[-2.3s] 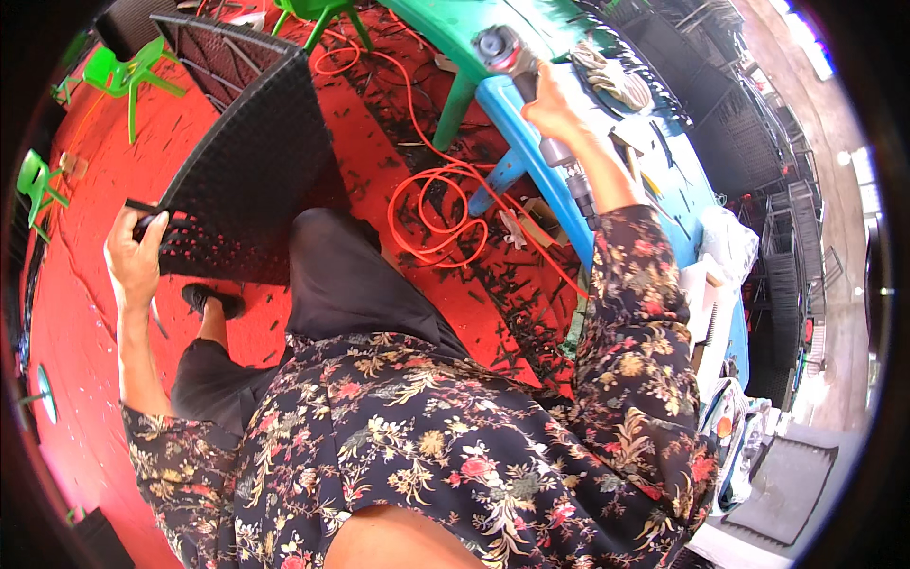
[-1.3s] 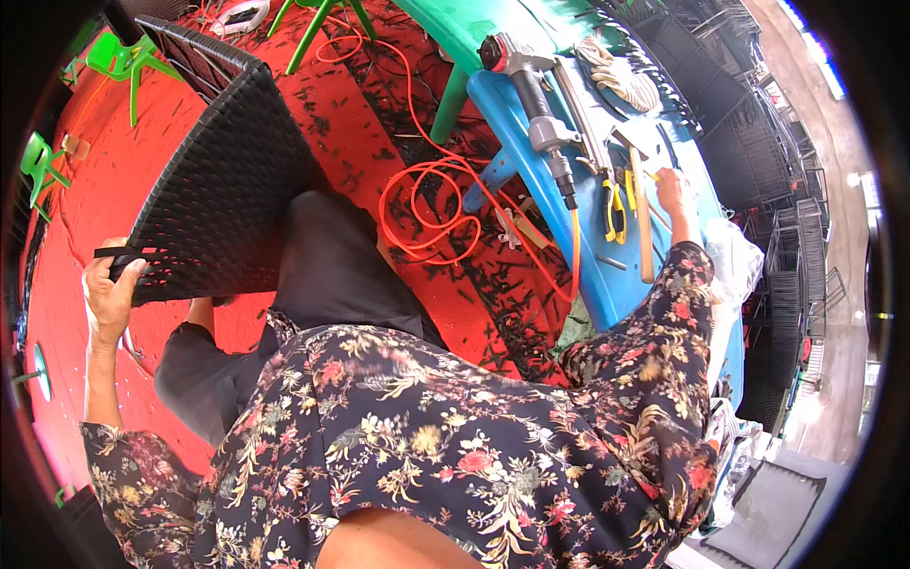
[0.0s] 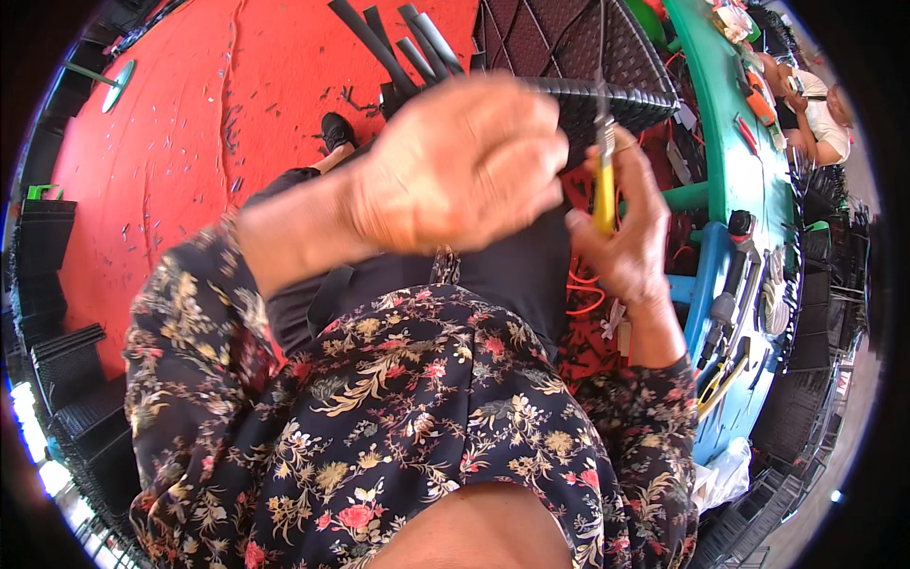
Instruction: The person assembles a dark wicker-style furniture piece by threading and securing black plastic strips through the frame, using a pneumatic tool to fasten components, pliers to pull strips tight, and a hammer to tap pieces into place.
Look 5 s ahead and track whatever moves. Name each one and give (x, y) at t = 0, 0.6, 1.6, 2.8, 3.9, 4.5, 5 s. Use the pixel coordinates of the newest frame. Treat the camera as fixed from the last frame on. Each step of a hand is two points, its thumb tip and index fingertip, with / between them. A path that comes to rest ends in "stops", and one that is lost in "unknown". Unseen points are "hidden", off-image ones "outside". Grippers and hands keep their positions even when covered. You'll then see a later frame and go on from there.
dark wicker furniture piece: (576, 78) (520, 110) (505, 85) (504, 89) (523, 190) (543, 113) (573, 74)
yellow-handled cutting pliers: (604, 171) (539, 121) (525, 111) hidden hidden hidden (718, 382)
black plastic strip: hidden hidden hidden (355, 178) (587, 370) (604, 190) (568, 125)
left hand: (554, 191)/(568, 137) (434, 133)/(454, 111) (427, 147)/(458, 130) (477, 302)/(492, 280) (453, 386)/(472, 362) (459, 243)/(438, 222) (532, 160)/(529, 90)
right hand: (566, 214)/(607, 132) (580, 156)/(582, 86) (565, 118)/(556, 72) (615, 144)/(613, 102) (599, 391)/(606, 376) (538, 195)/(548, 175) (538, 135)/(539, 123)

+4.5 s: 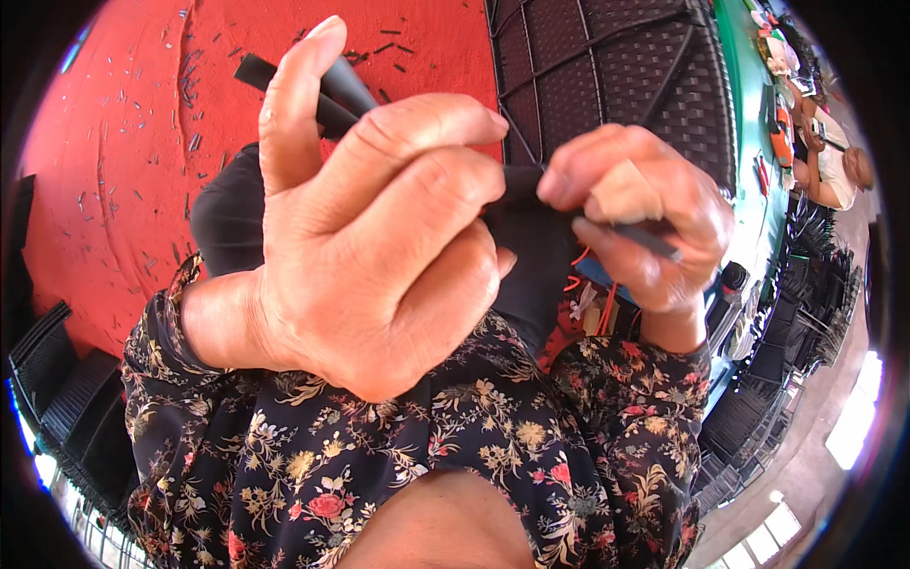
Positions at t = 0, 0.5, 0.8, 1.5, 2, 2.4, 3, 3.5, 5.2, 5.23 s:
dark wicker furniture piece: (590, 114) (627, 74) (602, 62) (582, 40) (586, 67) (603, 146) (572, 202) (605, 112) (584, 123) (584, 124)
black plastic strip: (640, 238) (619, 145) (605, 120) (622, 74) (637, 119) (611, 148) (576, 184) (553, 208) hidden hidden
left hand: (474, 255)/(466, 247) (569, 172)/(600, 103) (496, 100)/(494, 76) (515, 104)/(507, 79) (509, 106)/(506, 78) (488, 259)/(512, 200) (515, 370)/(546, 327) (514, 172)/(505, 137) (500, 130)/(545, 95) (498, 131)/(544, 95)
right hand: (574, 225)/(598, 219) (585, 147)/(592, 136) (578, 120)/(570, 124) (597, 74)/(603, 116) (622, 122)/(608, 151) (548, 329)/(556, 325) (611, 403)/(592, 405) (624, 270)/(603, 267) (523, 93)/(481, 77) (526, 96)/(486, 81)

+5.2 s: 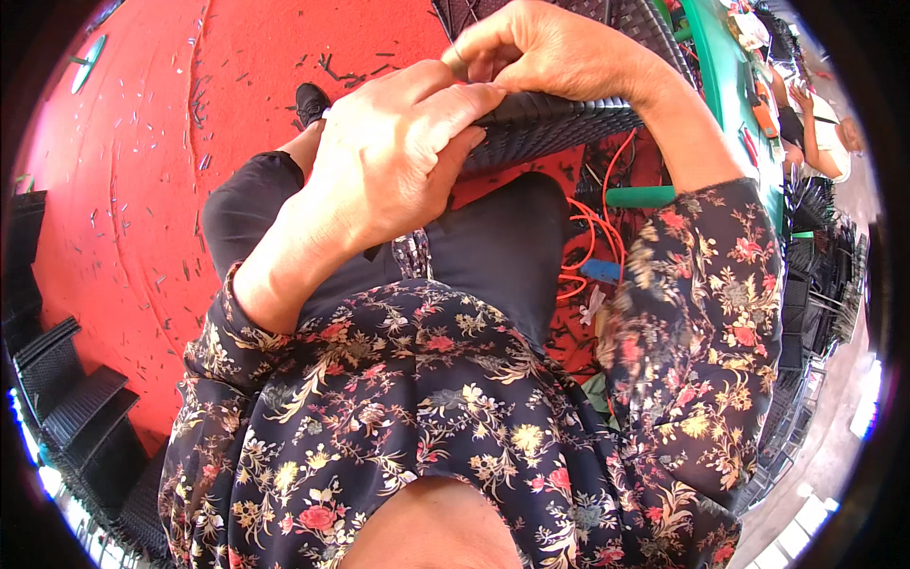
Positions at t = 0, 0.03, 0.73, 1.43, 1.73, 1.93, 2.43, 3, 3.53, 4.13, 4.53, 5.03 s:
dark wicker furniture piece: (555, 121) (556, 122) (554, 121) (555, 123) (536, 125) (561, 48) (557, 52) (529, 72) (617, 78) (550, 112) (540, 118) (521, 102)
gray pneumatic staple gun: (704, 285) (704, 285) (704, 285) (704, 285) (704, 285) (704, 285) (704, 285) (704, 285) (704, 285) (704, 285) (718, 278) (759, 263)
black plastic strip: hidden hidden (471, 80) (487, 102) (471, 170) (460, 219) (450, 218) (427, 212) (404, 207) (365, 178) (367, 189) (369, 175)
left hand: (464, 130)/(499, 90) (463, 131)/(498, 90) (469, 147)/(504, 96) (471, 157)/(514, 105) (469, 143)/(505, 97) (475, 142)/(504, 99) (474, 149)/(471, 118) (488, 178)/(461, 156) (471, 136)/(462, 104) (437, 69)/(430, 63) (455, 71)/(436, 66) (454, 52)/(440, 47)
right hand: (486, 96)/(446, 87) (488, 98)/(451, 89) (479, 78)/(457, 81) (498, 120)/(476, 117) (516, 94)/(477, 71) (514, 150)/(514, 113) (516, 153)/(531, 150) (503, 149)/(519, 141) (478, 87)/(477, 76) (656, 138)/(681, 133) (703, 265)/(712, 280) (715, 259)/(730, 256)

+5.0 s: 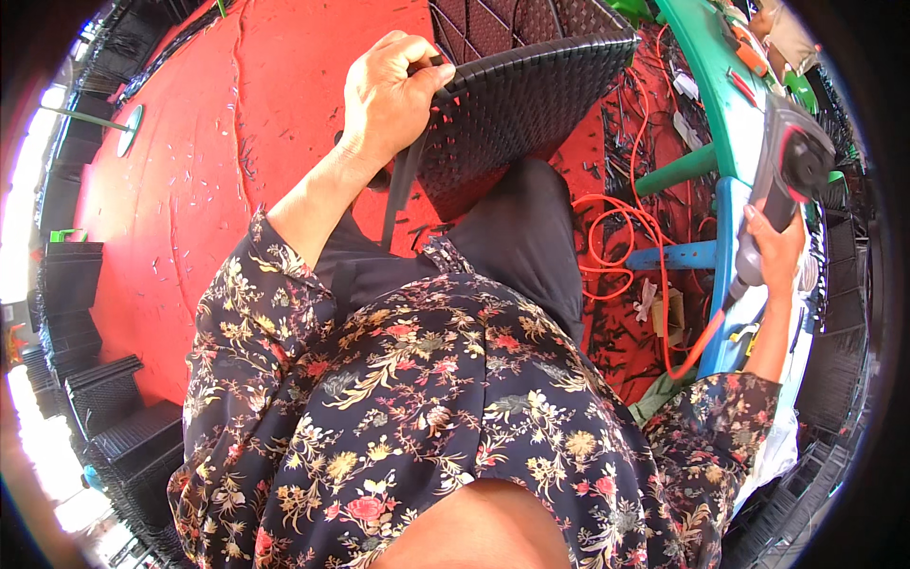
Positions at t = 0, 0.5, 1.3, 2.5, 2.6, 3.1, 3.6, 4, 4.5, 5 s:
dark wicker furniture piece: (512, 100) (513, 69) (510, 75) (530, 80) (531, 72) (513, 106) (514, 90) (497, 106) (500, 84) (499, 86)
gray pneumatic staple gun: (779, 185) (548, 188) (528, 189) (529, 188) (565, 185) (771, 227) stops
yellow-handled cutting pliers: (759, 329) (759, 329) (759, 329) (759, 329) (759, 329) (759, 329) (759, 329) (759, 329) (759, 329) (786, 343)
black plastic strip: (398, 192) (391, 177) (386, 170) (382, 158) (379, 157) hidden hidden hidden hidden hidden
left hand: (443, 72)/(431, 71) (437, 61)/(423, 66) (434, 53)/(424, 58) (433, 53)/(432, 57) (427, 50)/(428, 57) (449, 82)/(425, 67) (376, 92)/(369, 87) (397, 107)/(389, 83) (416, 104)/(421, 70) (423, 124)/(414, 110)
right hand: (743, 204)/(756, 197) (532, 248)/(537, 185) (527, 251)/(515, 186) (522, 243)/(527, 181) (554, 231)/(552, 188) (763, 214)/(760, 202) (740, 196)/(773, 195) (773, 276)/(796, 270) (768, 346)/(784, 349) (793, 346)/(809, 348)

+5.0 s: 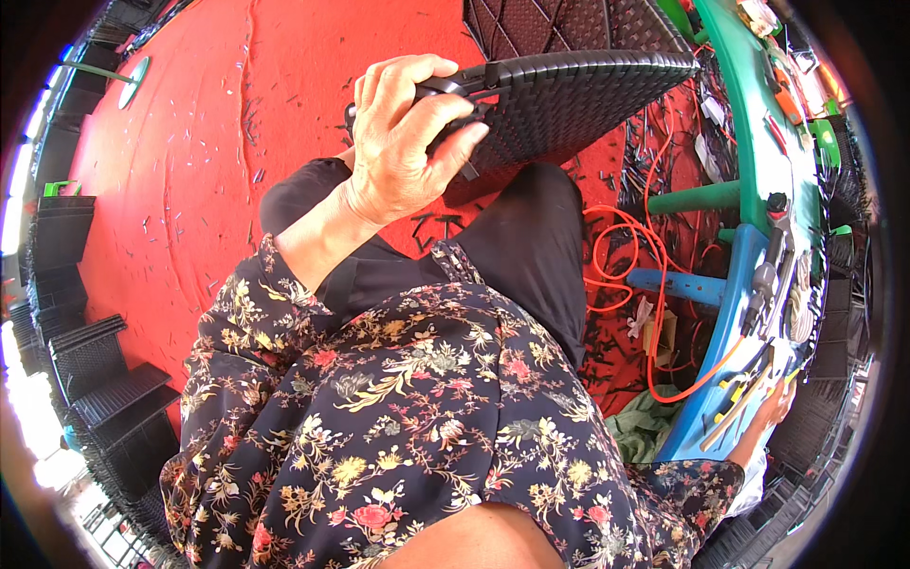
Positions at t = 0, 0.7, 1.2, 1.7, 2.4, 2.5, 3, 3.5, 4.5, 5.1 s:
dark wicker furniture piece: (555, 92) (552, 76) (576, 54) (620, 88) (604, 96) (595, 97) (576, 117) (578, 115) (592, 79) (595, 84)
yellow-handled cutting pliers: (779, 384) (606, 105) (587, 104) (645, 151) (775, 254) (786, 290) (756, 354) (746, 356) (746, 356) hidden
black plastic strip: hidden hidden hidden hidden hidden hidden (422, 218) (459, 188) (611, 110) (634, 134)
left hand: (466, 118)/(462, 102) (480, 113)/(473, 89) (508, 148)/(502, 116) (548, 190)/(550, 156) (507, 140)/(503, 108) (502, 130)/(498, 99) (470, 132)/(473, 106) (464, 127)/(494, 102) (544, 134)/(515, 113) (544, 174)/(532, 131)
right hand: (781, 383)/(796, 386) (651, 176)/(652, 88) (662, 167)/(641, 78) (696, 178)/(690, 114) (762, 261)/(787, 237) (774, 290)/(795, 286) (770, 344)/(789, 354) (602, 178)/(601, 144) (595, 129)/(575, 132) (618, 170)/(613, 181)

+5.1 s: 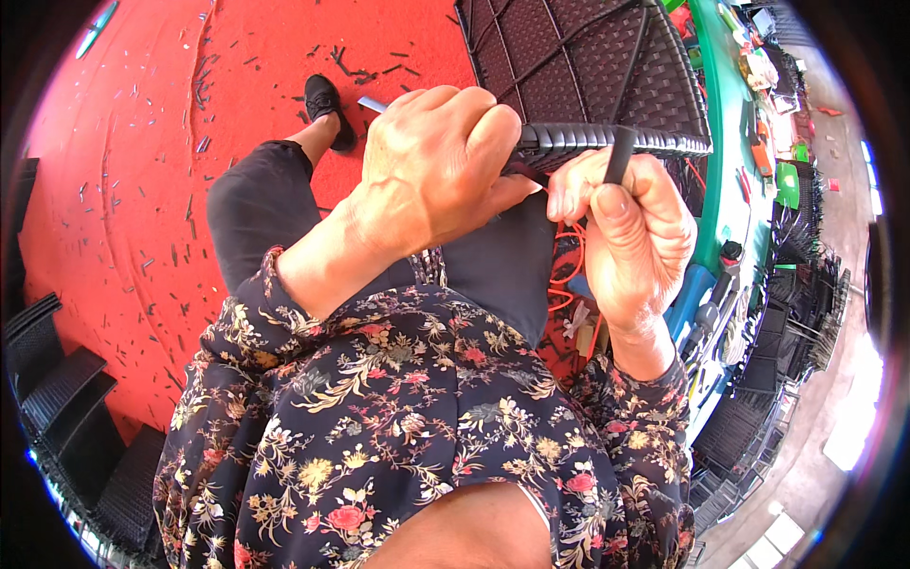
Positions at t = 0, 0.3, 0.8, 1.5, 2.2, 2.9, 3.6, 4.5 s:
dark wicker furniture piece: (583, 92) (591, 104) (585, 95) (589, 119) (575, 85) (552, 111) (550, 156) (558, 175)
black plastic strip: (619, 156) (594, 229) (624, 265) (633, 254) (599, 86) (586, 106) (528, 140) (496, 155)
left hand: (505, 171)/(505, 127) (525, 192)/(527, 130) (519, 212)/(529, 153) (545, 214)/(557, 163) (519, 143)/(512, 115) (528, 189)/(509, 157) (511, 202)/(500, 171) (497, 204)/(486, 171)
right hand: (596, 190)/(584, 198) (605, 256)/(618, 205) (576, 187)/(565, 154) (619, 189)/(605, 135) (594, 108)/(572, 140) (559, 126)/(553, 140) (543, 107)/(531, 94) (509, 117)/(491, 107)

